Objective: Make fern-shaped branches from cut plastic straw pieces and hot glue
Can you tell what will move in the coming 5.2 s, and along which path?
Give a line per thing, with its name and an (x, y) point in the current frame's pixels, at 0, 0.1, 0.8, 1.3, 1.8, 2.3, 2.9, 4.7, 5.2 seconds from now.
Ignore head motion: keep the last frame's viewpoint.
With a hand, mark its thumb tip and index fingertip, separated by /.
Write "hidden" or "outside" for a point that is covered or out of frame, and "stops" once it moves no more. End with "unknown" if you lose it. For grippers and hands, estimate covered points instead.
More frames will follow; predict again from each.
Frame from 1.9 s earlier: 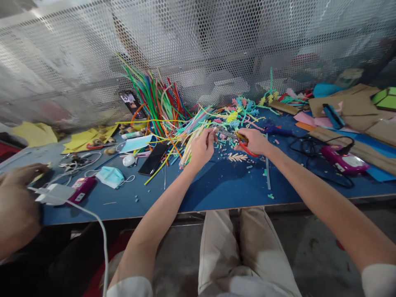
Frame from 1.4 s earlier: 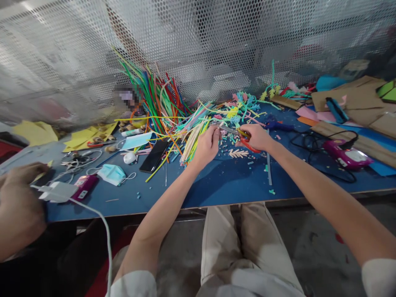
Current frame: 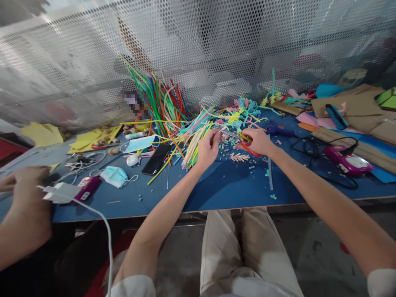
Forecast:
scissors with red and yellow handles: (243, 140) (243, 140) (243, 139) (244, 138) (244, 137) (244, 137) (244, 138) hidden (296, 124)
short pink straw piece: (221, 133) (221, 133) hidden hidden hidden (225, 135) (226, 135) (231, 146) (231, 143)
left hand: (222, 133)/(222, 139) (222, 133)/(222, 139) (222, 136)/(213, 123) (224, 135)/(224, 131) (222, 134)/(223, 134) (222, 135)/(224, 135) (222, 136)/(224, 136) (232, 146)/(229, 146) (230, 145)/(230, 145)
right hand: (233, 148)/(248, 142) (232, 149)/(248, 142) (238, 142)/(249, 140) (243, 141)/(247, 138) stops

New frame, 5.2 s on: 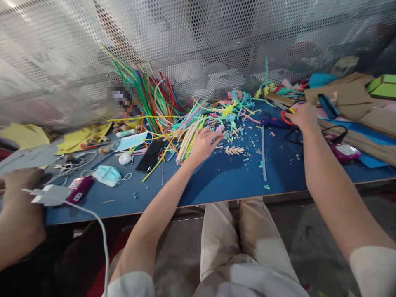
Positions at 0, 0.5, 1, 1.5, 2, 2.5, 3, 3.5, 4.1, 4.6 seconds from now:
dark blue hot glue gun: (269, 122) (269, 122) (269, 122) (269, 122) (269, 122) (269, 122) (277, 96) (243, 123) stops
short pink straw piece: (224, 137) (224, 134) (221, 136) (225, 135) (223, 139) (218, 131) (214, 130) (215, 130) stops
left hand: (224, 138)/(223, 138) (224, 139)/(224, 136) (220, 138)/(221, 138) (224, 137)/(223, 135) (221, 141)/(221, 143) (215, 134)/(216, 136) (213, 132)/(214, 133) (214, 131)/(213, 132) (216, 133)/(216, 134) (217, 132)/(216, 133)
right hand: (286, 114)/(299, 114) (225, 142)/(218, 134) (230, 133)/(227, 135) (225, 138)/(228, 134) (225, 140)/(227, 139) (269, 126)/(273, 119) (271, 98)/(264, 101) (242, 123)/(242, 136) stops

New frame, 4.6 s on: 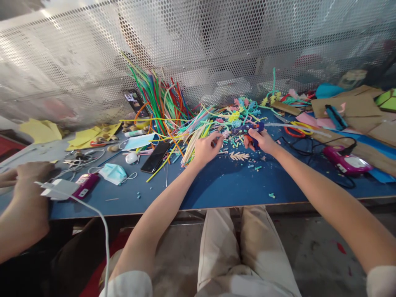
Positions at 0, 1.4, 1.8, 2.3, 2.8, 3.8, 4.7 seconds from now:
dark blue hot glue gun: (251, 130) (268, 121) (278, 128) stops
short pink straw piece: (224, 134) (224, 134) (226, 133) (230, 135) (231, 136) (240, 134) (243, 134)
left hand: (224, 137)/(222, 138) (223, 136)/(223, 135) (225, 133)/(224, 135) (231, 136)/(230, 138) (232, 138)/(230, 140) (228, 141)/(227, 145) (224, 154)/(224, 155)
right hand: (248, 129)/(248, 144) (269, 129)/(269, 120) (252, 125)/(247, 126) (231, 137)/(228, 137) (231, 139)/(230, 138) (240, 133)/(241, 135) (244, 135)/(244, 136)

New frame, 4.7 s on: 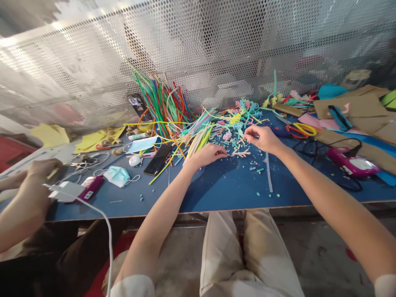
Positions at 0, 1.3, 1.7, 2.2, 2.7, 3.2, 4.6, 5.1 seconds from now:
pale pink fern branch: (239, 153) (245, 130) (206, 109) (218, 135) (232, 138) (235, 141) (234, 140) (235, 137)
short pink straw piece: (244, 136) hidden (253, 121) (246, 132) (240, 137) (235, 140) hidden hidden
left hand: (226, 156)/(226, 158) (226, 139)/(227, 139) (191, 121)/(190, 122) (216, 138)/(217, 138) (222, 140)/(224, 141) (226, 144)/(228, 146) (225, 144)/(230, 142) (226, 141)/(226, 139)
right hand: (246, 137)/(245, 138) (261, 111)/(261, 119) (251, 120)/(254, 125) (244, 135)/(246, 136) (241, 140)/(241, 141) (235, 142)/(238, 145) (235, 141)/(237, 143) (241, 134)/(243, 132)

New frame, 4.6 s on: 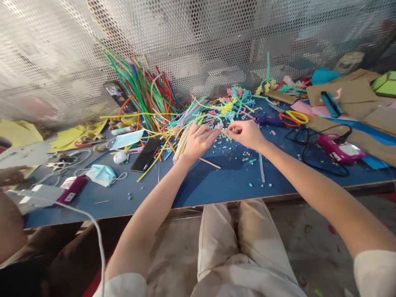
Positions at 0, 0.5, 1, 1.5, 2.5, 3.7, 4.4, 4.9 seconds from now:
pale pink fern branch: (225, 131) (225, 128) (222, 129) (224, 130) (224, 127) (216, 128) (214, 128) (215, 131)
left hand: (216, 136)/(221, 134) (217, 132)/(217, 131) (217, 133)/(217, 133) (218, 134)/(220, 133) (216, 130)/(217, 128) (212, 133)/(213, 133) stops
right hand: (226, 133)/(229, 134) (232, 124)/(235, 123) (228, 127)/(224, 125) (226, 128)/(227, 132) (220, 129)/(224, 137) (237, 127)/(238, 130) (230, 131)/(227, 132) (232, 130)/(231, 126)

